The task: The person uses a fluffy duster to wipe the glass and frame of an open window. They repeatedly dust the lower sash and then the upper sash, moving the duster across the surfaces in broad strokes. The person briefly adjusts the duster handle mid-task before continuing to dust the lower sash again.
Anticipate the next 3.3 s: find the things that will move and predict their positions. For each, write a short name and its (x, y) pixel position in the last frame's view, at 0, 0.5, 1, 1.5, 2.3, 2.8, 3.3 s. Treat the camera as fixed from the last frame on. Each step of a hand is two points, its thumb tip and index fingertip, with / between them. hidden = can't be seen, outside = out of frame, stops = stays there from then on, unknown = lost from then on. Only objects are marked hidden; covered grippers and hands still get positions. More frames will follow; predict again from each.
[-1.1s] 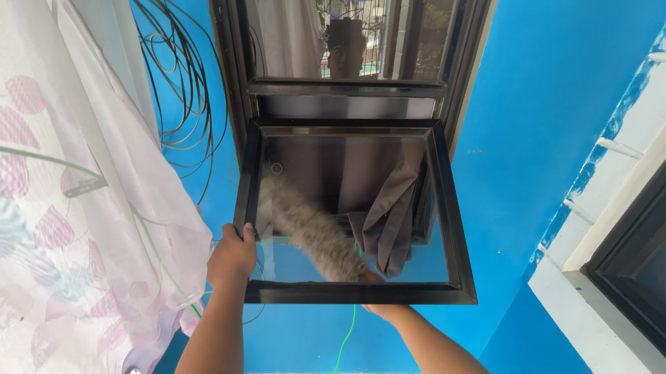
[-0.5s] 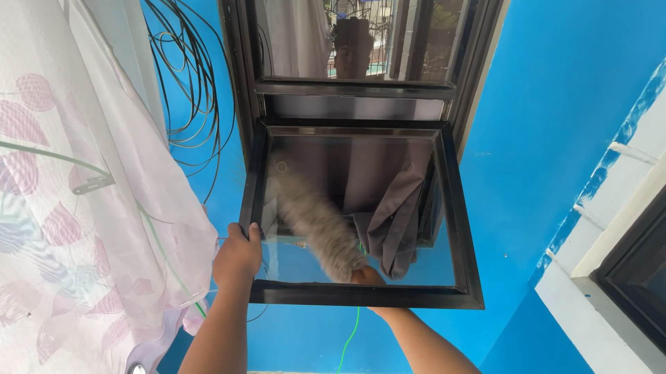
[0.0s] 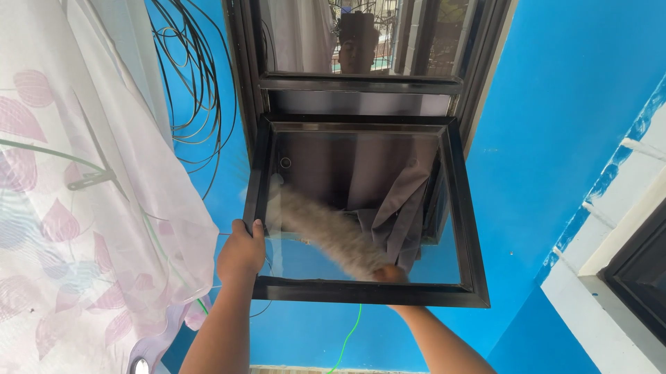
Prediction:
fluffy grey duster: (329, 233) (486, 211) (567, 200) (560, 231) (520, 196) (520, 198) (422, 196)
right hand: (379, 265)/(370, 273) (513, 263)/(510, 280) (593, 284)/(591, 285) outside (616, 162)/(643, 178) (617, 162)/(649, 182) (508, 176)/(531, 192)

